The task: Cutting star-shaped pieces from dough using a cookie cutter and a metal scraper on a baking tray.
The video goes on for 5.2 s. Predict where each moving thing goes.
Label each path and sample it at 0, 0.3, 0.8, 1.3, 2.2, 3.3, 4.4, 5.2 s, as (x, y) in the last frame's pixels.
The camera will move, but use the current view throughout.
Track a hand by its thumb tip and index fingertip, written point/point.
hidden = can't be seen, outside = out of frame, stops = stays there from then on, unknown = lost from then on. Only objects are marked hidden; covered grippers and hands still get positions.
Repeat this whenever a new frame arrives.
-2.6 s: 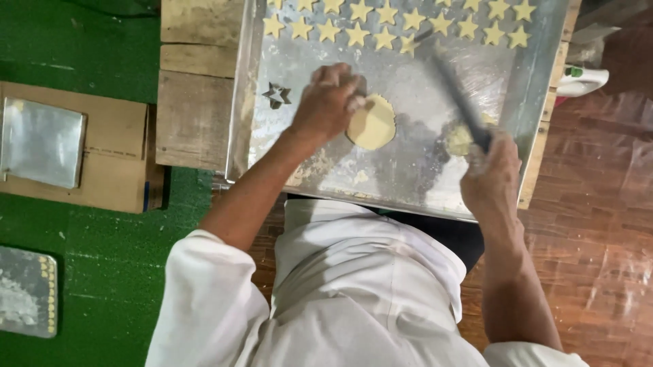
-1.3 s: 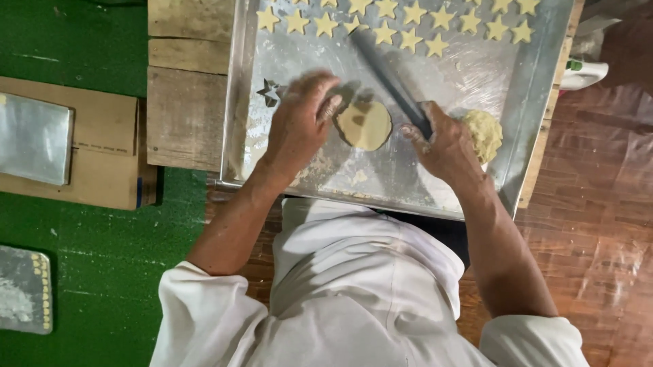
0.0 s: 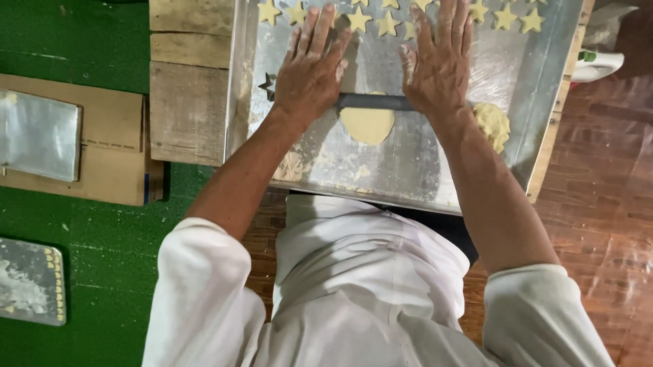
dark gray rolling pin: (373, 101) (374, 94) (376, 110) (377, 125) (370, 97) (381, 117) (382, 121) (389, 163)
left hand: (343, 63)/(348, 29) (344, 44)/(345, 13) (346, 85)/(344, 51) (347, 119)/(341, 84) (361, 44)/(360, 4) (354, 101)/(348, 63) (352, 114)/(346, 78) (350, 195)/(354, 155)
right hand: (406, 44)/(417, 9) (407, 31)/outside (397, 68)/(416, 30) (393, 105)/(407, 68) (420, 47)/(426, 18) (396, 106)/(409, 70) (392, 111)/(402, 74) (403, 197)/(406, 155)

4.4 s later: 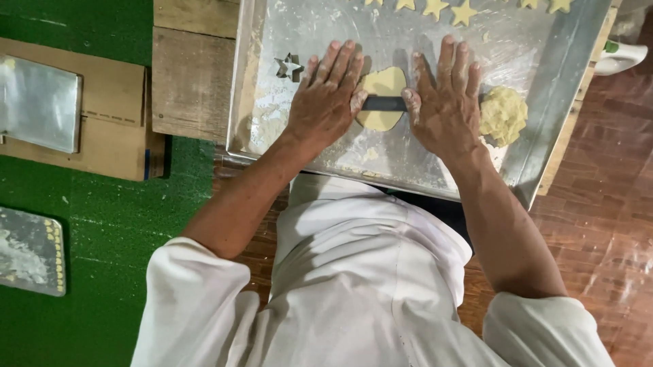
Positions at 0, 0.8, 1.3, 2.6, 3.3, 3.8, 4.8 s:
dark gray rolling pin: (394, 104) (397, 148) (390, 138) stops
metal star cookie cutter: (290, 67) (290, 67) hidden (396, 78) stops
left hand: (364, 93)/(360, 54) (358, 178)/(363, 137) (290, 77)/(293, 41) (389, 97)/(402, 55) (378, 79)/(375, 77) (372, 81)/(373, 65) (377, 98)/(373, 66)
right hand: (406, 91)/(419, 52) (412, 182)/(418, 139) (432, 167)/(436, 145) (404, 98)/(409, 77) (405, 83)/(415, 91) (411, 83)/(412, 92) (392, 98)/(414, 104)

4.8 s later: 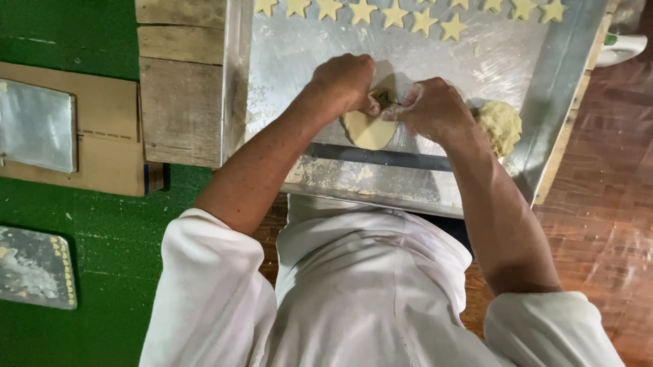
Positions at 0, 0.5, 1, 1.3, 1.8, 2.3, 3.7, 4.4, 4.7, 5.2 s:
metal star cookie cutter: (384, 102) (381, 102) (381, 102) (378, 102) (379, 104) (381, 103) (383, 107) (374, 105) (368, 126) (364, 124)
left hand: (368, 115)/(363, 83) (374, 104)/(359, 66) (363, 88)/(383, 78) (363, 89)/(374, 87) (373, 95)/(380, 91) (363, 100)/(381, 87) (365, 106)/(373, 96) (357, 118)/(365, 107) (359, 137)/(362, 130) (357, 125)/(351, 136)
right hand: (383, 119)/(404, 125) (394, 106)/(411, 118) (391, 100)/(400, 79) (391, 103)/(388, 91) (389, 107)/(388, 85) (400, 103)/(400, 107) (387, 119)/(394, 95) (399, 114)/(410, 97) (369, 135)/(387, 119) (378, 133)/(391, 120)

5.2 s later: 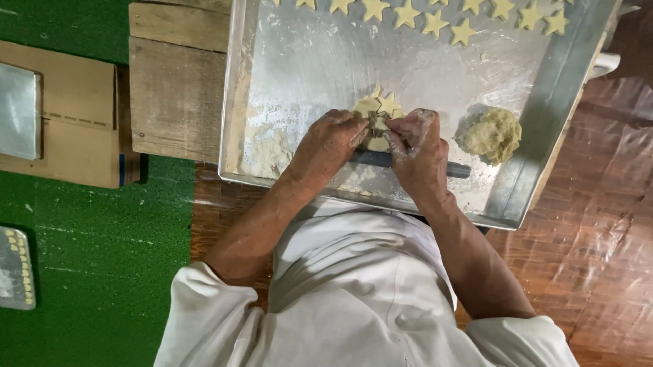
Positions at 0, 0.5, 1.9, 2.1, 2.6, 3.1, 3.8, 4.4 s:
left hand: (368, 125)/(361, 136) (371, 126)/(364, 132) (363, 119)/(359, 41) (374, 114)/(361, 42) (368, 129)/(363, 45) (357, 129)/(370, 50) (365, 109)/(371, 100) (339, 133)/(355, 125)
right hand: (387, 134)/(403, 122) (384, 133)/(405, 121) (381, 124)/(446, 56) (377, 122)/(444, 52) (379, 124)/(442, 52) (378, 125)/(444, 53) (391, 130)/(392, 119) (385, 126)/(393, 118)

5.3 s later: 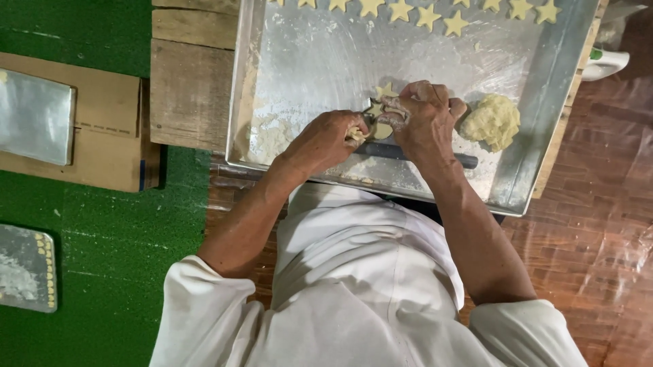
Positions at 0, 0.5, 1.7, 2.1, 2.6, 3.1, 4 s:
metal star cookie cutter: (375, 109) (376, 110) (413, 124) (394, 125) stops
right hand: (390, 117)/(395, 109) (388, 117)/(393, 105) (423, 136)/(427, 122) (399, 137)/(406, 121) (392, 137)/(402, 122) (389, 138)/(400, 121) (412, 131)/(418, 118)

